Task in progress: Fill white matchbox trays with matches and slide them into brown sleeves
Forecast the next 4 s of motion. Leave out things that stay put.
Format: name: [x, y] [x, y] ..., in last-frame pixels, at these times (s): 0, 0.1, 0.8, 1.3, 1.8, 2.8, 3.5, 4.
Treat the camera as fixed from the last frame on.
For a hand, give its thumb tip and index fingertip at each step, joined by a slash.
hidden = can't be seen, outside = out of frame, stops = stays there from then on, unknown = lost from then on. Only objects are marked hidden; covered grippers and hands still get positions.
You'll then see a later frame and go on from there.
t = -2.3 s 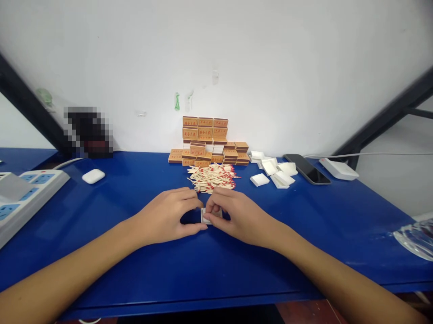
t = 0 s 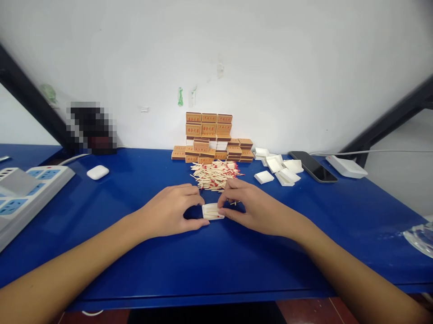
small bunch of red-tipped matches: hidden hidden hidden hidden hidden [235, 199] [236, 198] [211, 217]
right hand: [222, 210]/[220, 211] [221, 211]/[218, 214] [213, 216]/[211, 218] [211, 219]/[216, 222] [217, 202]/[220, 210] [241, 201]/[243, 199] [240, 201]/[245, 203] [219, 220]/[223, 220]

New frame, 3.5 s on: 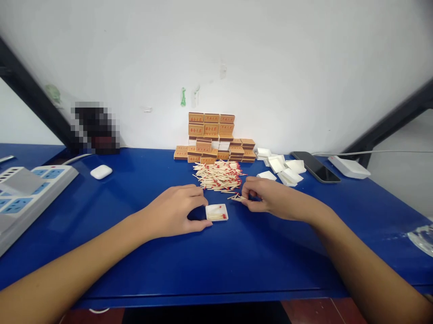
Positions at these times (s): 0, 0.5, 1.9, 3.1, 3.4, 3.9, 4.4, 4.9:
small bunch of red-tipped matches: [238, 198] [214, 216] [215, 217] [216, 217] [218, 213] stops
left hand: [211, 222]/[207, 211] [213, 224]/[204, 216] [213, 224]/[205, 214] [211, 223]/[204, 215] [212, 222]/[207, 214] [217, 229]/[210, 211] [214, 220]/[207, 211] [210, 221]/[208, 210]
right hand: [243, 201]/[247, 203] [222, 219]/[226, 220] [223, 211]/[220, 214] [226, 223]/[209, 227] [227, 218]/[218, 224] [227, 222]/[222, 223] [222, 220]/[225, 217] [238, 188]/[241, 190]

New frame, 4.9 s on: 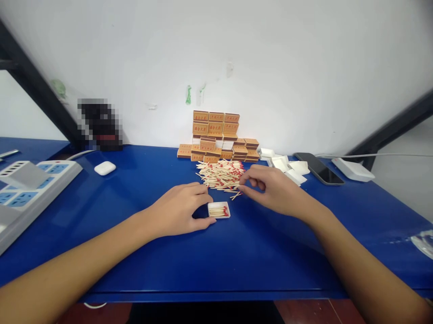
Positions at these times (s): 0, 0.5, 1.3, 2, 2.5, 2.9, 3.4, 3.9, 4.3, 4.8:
small bunch of red-tipped matches: hidden hidden hidden [227, 194] [232, 197] [233, 194] [238, 197] [241, 196] [239, 203] [239, 203]
right hand: [242, 187]/[244, 189] [236, 197]/[236, 196] [231, 192]/[233, 194] [231, 195]/[232, 198] [235, 197]/[240, 198] [235, 197]/[242, 200] [232, 190]/[234, 193] [240, 190]/[243, 196] [238, 203]/[245, 202] [240, 203]/[247, 207]

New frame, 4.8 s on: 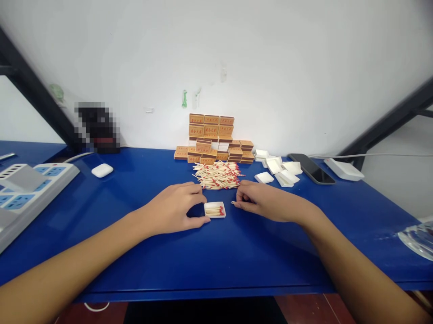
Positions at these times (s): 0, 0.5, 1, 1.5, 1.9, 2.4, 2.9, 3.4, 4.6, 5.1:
small bunch of red-tipped matches: [235, 203] [215, 209] [212, 209] [212, 210] [211, 211] [208, 210] [208, 210] [215, 208] [215, 208] hidden
small bunch of red-tipped matches: hidden hidden hidden hidden hidden hidden hidden hidden [230, 185] [213, 204]
right hand: [235, 203]/[242, 207] [223, 207]/[228, 210] [213, 210]/[217, 212] [215, 209]/[216, 212] [212, 210]/[213, 214] [212, 213]/[213, 219] [213, 215]/[214, 219] [236, 184]/[234, 186] [234, 187]/[236, 190] [213, 206]/[215, 208]

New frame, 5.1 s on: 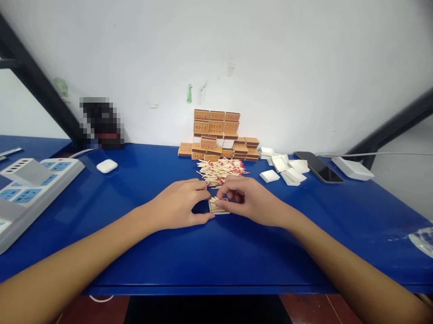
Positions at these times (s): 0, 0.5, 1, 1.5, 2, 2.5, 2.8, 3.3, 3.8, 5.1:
right hand: [218, 203]/[220, 206] [221, 205]/[221, 207] [223, 202]/[222, 206] [225, 201]/[223, 204] [224, 200]/[225, 205] [229, 202]/[227, 205] [223, 202]/[229, 207] [222, 206]/[231, 211] [227, 206]/[221, 210] [229, 185]/[234, 186]

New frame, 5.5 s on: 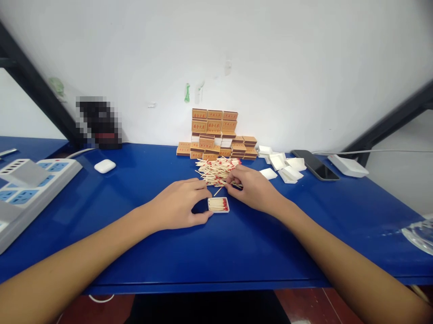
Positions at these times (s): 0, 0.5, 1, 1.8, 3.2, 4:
small bunch of red-tipped matches: [233, 184] [229, 188] [219, 203] [219, 205] hidden hidden
single red-tipped match: [218, 192] [218, 192] [218, 192] [224, 193] [219, 201] [216, 203]
right hand: [230, 185]/[231, 187] [231, 190]/[231, 192] [224, 200]/[225, 203] [226, 191]/[231, 195] [223, 197]/[225, 201] [225, 200]/[227, 206]

